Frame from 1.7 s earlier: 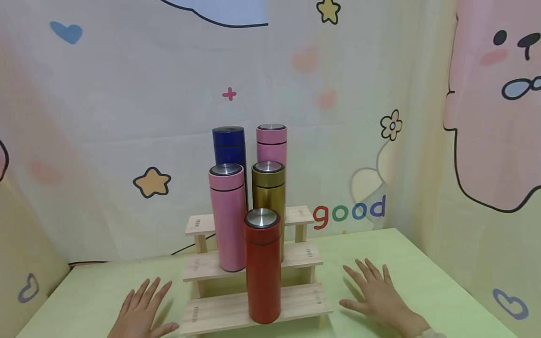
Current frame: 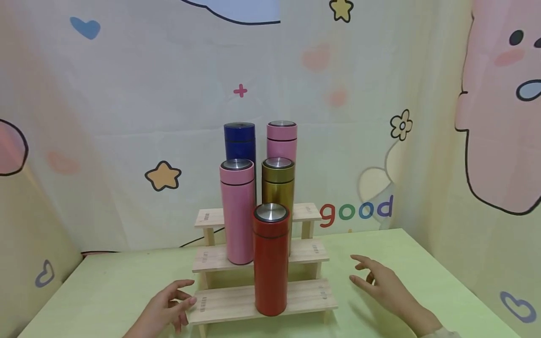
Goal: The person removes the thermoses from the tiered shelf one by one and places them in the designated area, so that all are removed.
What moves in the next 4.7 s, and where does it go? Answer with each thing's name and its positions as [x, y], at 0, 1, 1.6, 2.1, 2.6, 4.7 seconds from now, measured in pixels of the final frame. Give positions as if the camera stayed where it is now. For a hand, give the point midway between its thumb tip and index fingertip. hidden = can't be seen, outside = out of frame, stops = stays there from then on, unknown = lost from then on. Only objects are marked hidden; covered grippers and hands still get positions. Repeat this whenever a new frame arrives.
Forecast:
pink thermos: [282, 147] [282, 147] [282, 147] [282, 147] [282, 147] [300, 157]
left hand: [205, 281] [209, 289] stops
right hand: [347, 260] [348, 234] [342, 195] [332, 158] [314, 138] [303, 135]

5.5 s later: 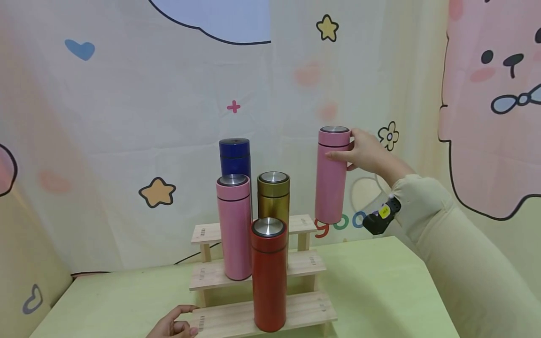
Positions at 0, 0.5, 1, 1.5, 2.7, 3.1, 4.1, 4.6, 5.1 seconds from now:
pink thermos: [331, 175] [347, 202] [358, 226] [363, 241] [362, 250] stops
right hand: [331, 150] [346, 177] [354, 198] [360, 214] [371, 194] [369, 172] [312, 128] [276, 134] [253, 142]

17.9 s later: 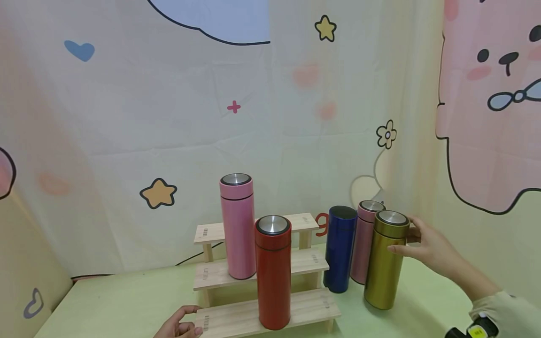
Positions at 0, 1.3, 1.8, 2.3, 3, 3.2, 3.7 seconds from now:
right hand: [388, 227] [390, 235] [392, 216] [379, 182] [330, 154] [316, 151] [277, 158]

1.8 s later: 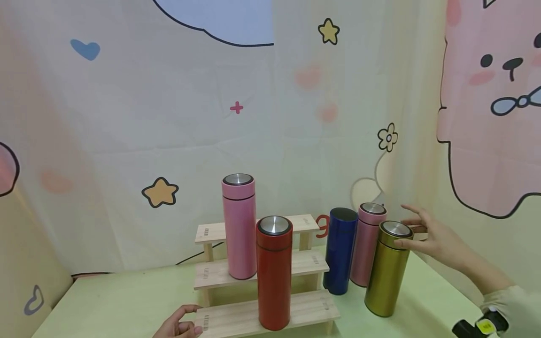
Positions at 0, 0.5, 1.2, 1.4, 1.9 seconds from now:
right hand: [392, 218] [380, 185] [332, 156] [318, 152] [279, 159]

